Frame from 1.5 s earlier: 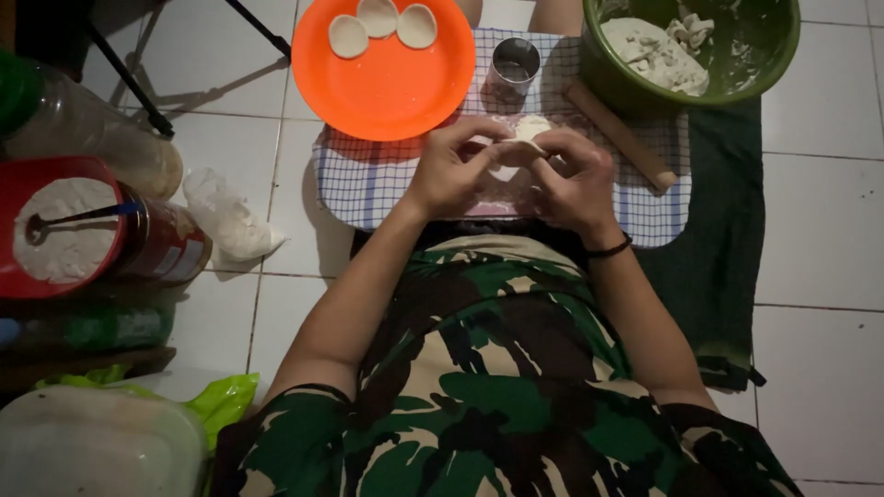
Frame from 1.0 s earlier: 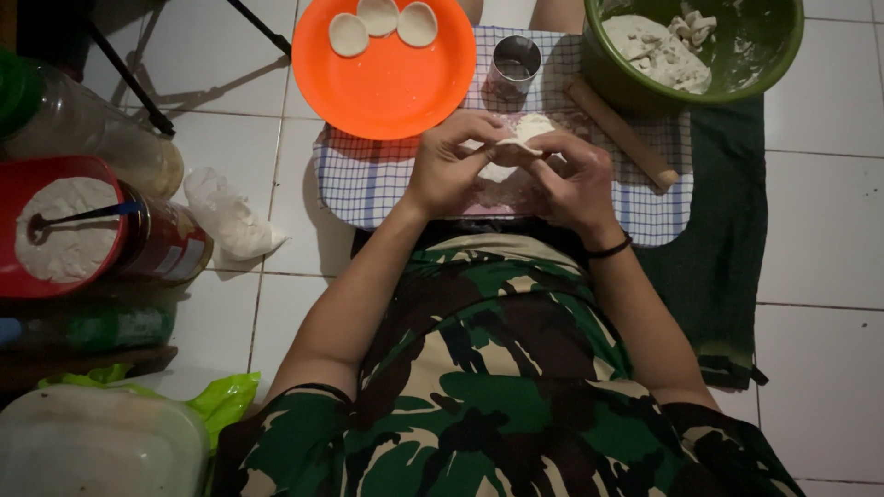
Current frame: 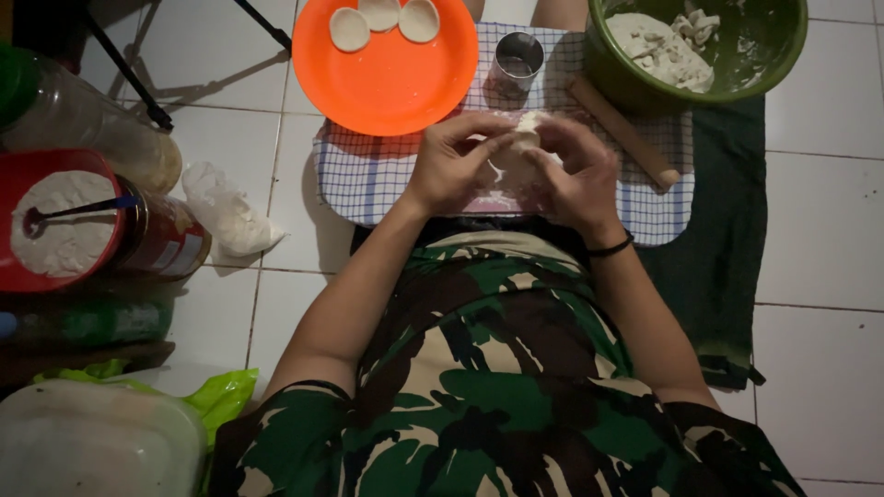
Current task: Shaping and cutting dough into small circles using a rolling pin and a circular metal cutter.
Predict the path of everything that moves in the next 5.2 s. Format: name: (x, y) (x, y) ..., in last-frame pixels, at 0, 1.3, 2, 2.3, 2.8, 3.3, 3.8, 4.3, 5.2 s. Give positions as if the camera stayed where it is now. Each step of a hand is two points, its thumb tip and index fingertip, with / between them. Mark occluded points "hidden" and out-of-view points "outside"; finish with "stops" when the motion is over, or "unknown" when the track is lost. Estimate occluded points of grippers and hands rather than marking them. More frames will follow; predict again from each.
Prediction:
left hand: (512, 139)/(519, 121) (518, 144)/(520, 115) (511, 150)/(516, 135) (514, 143)/(516, 128) (509, 128)/(511, 121) (502, 133)/(502, 116) (515, 146)/(511, 92) (524, 150)/(523, 120) (517, 137)/(515, 112)
right hand: (518, 150)/(533, 122) (530, 142)/(536, 126) (531, 142)/(532, 130) (531, 142)/(537, 126) (516, 156)/(530, 120) (527, 146)/(538, 114) (539, 138)/(561, 96) (531, 140)/(542, 114) (530, 143)/(530, 134)

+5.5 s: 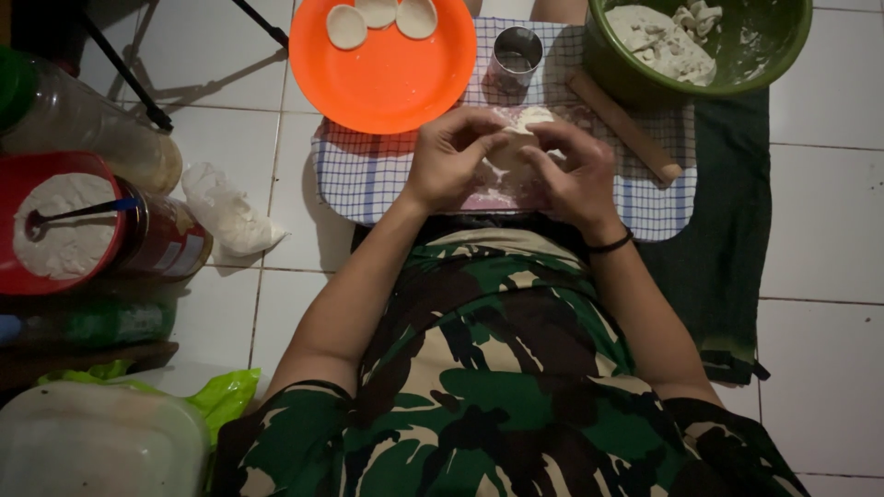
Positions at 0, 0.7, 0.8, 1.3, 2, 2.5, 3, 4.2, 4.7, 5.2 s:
left hand: (510, 131)/(507, 115) (504, 132)/(507, 118) (508, 130)/(508, 112) (507, 133)/(514, 119) (513, 153)/(509, 119) (514, 142)/(508, 114) (509, 129)/(509, 112) (515, 138)/(515, 117) (519, 145)/(518, 118) (511, 137)/(512, 130)
right hand: (522, 148)/(534, 124) (514, 154)/(525, 117) (518, 151)/(530, 119) (520, 150)/(528, 124) (521, 157)/(536, 120) (527, 154)/(532, 131) (531, 143)/(540, 126) (526, 148)/(549, 100) (523, 149)/(540, 107) (523, 153)/(539, 111)

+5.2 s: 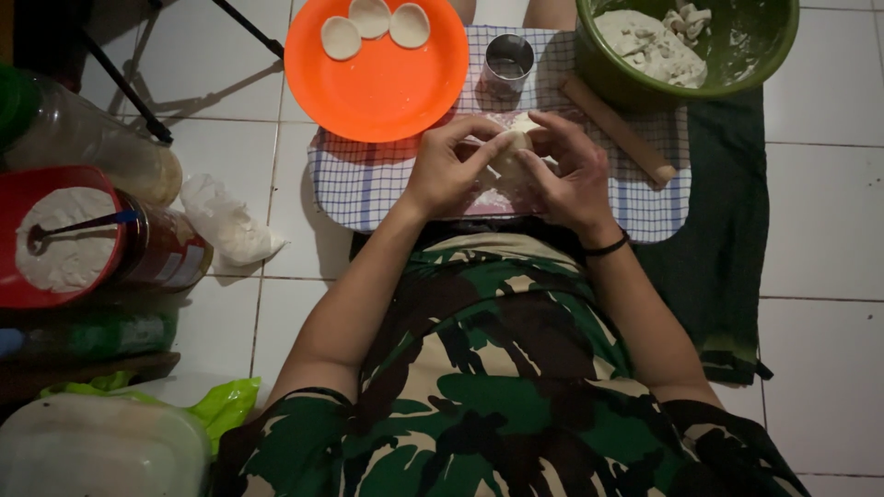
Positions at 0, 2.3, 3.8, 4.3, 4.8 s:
left hand: (507, 138)/(508, 132) (522, 385)/(389, 385) (513, 142)/(512, 132) (524, 153)/(520, 126) (515, 138)/(509, 115)
right hand: (519, 154)/(534, 112) (531, 159)/(545, 115) (516, 158)/(534, 120) (529, 145)/(534, 143) (528, 146)/(534, 128)

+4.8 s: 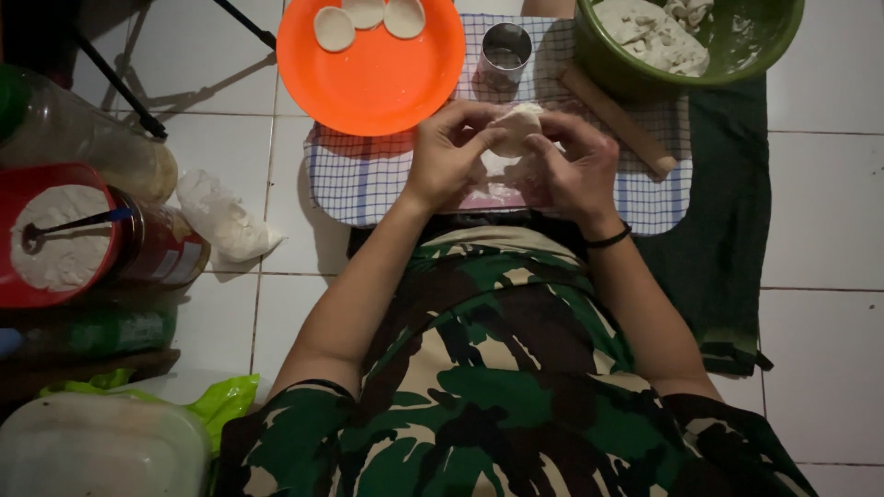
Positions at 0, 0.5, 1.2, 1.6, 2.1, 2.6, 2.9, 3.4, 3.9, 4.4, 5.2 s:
small flat dough disc: (515, 134) (505, 137) (510, 136) (513, 138) (522, 132) (504, 152) (503, 151) (503, 154) (507, 157) stops
left hand: (511, 128)/(505, 105) (512, 134)/(513, 124) (513, 140)/(518, 130) (523, 147)/(521, 115) (517, 136)/(513, 125) (483, 167)/(485, 159) (487, 179)/(491, 174) (490, 159)/(499, 134) (489, 159)/(493, 146) (490, 191)/(495, 184) (468, 144)/(472, 124)
right hand: (525, 137)/(531, 118) (514, 142)/(525, 111) (515, 147)/(521, 122) (522, 148)/(518, 131) (533, 137)/(539, 122) (521, 166)/(519, 160) (528, 171)/(516, 170) (504, 161)/(508, 143) (524, 170)/(523, 152) (533, 175)/(517, 183) (644, 155)/(656, 142)

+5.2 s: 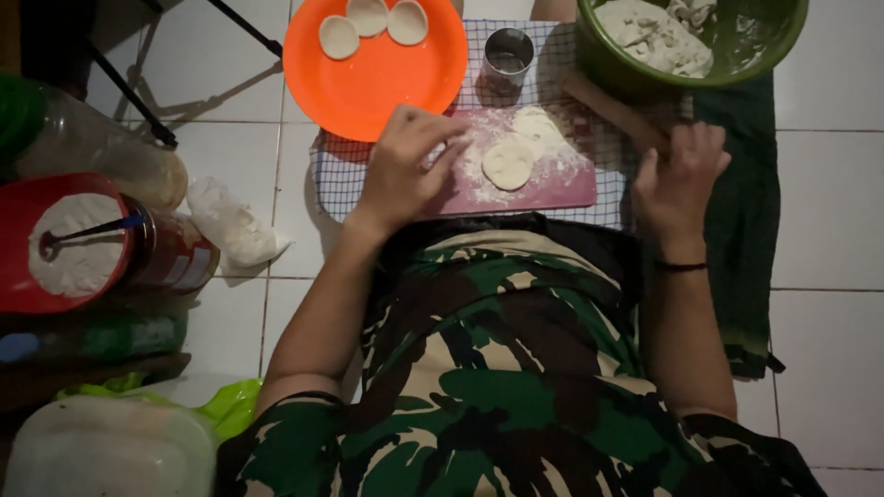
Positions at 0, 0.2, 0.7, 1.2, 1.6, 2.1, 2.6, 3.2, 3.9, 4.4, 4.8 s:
wooden rolling pin: (623, 120) (561, 137) (512, 172) (508, 161) (505, 147) (507, 140) (507, 144) (510, 162) (512, 178) (508, 192) (511, 167)
left hand: (465, 146)/(469, 126) (468, 153)/(466, 119) (483, 180)/(480, 171) (493, 167)/(488, 162) (495, 164)/(485, 148) (493, 146)/(483, 135) (497, 153)/(485, 144) (498, 172)/(486, 167) (491, 185)/(492, 174) (495, 198)/(489, 194) (504, 175)/(497, 162)
right hand: (645, 151)/(657, 137) (591, 158)/(592, 140) (529, 185)/(527, 159) (527, 167)/(521, 153) (530, 152)/(528, 145) (527, 129)/(531, 128) (535, 141)/(528, 126) (530, 173)/(530, 163) (533, 187)/(535, 177) (525, 192)/(542, 204) (541, 172)/(535, 160)

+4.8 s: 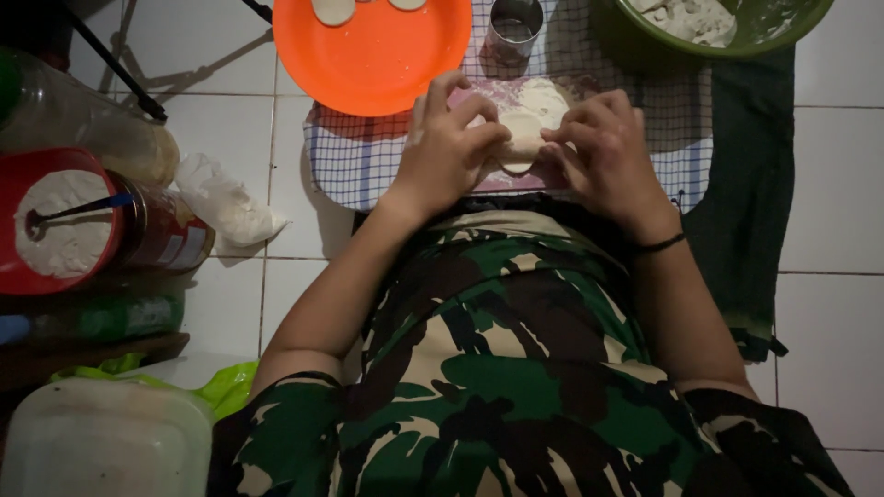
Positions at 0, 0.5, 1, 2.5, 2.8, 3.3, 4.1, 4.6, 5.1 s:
wooden rolling pin: (521, 145) (520, 134) (518, 123) (555, 142) (607, 89) (606, 94) (604, 87) (584, 102) (516, 162)
left hand: (512, 153)/(505, 139) (515, 136)/(496, 132) (517, 125)/(502, 117) (496, 110)/(498, 97) (527, 133)/(513, 127) (536, 134)/(520, 125) (509, 132)/(505, 121) (492, 142)/(488, 129) (500, 172)/(497, 167)
right hand: (551, 150)/(545, 138) (535, 142)/(537, 131) (539, 118)/(536, 117) (582, 167)/(571, 134) (621, 116)/(628, 89) (619, 120)/(627, 95) (622, 117)/(627, 88) (601, 118)/(595, 99) (532, 163)/(525, 155)

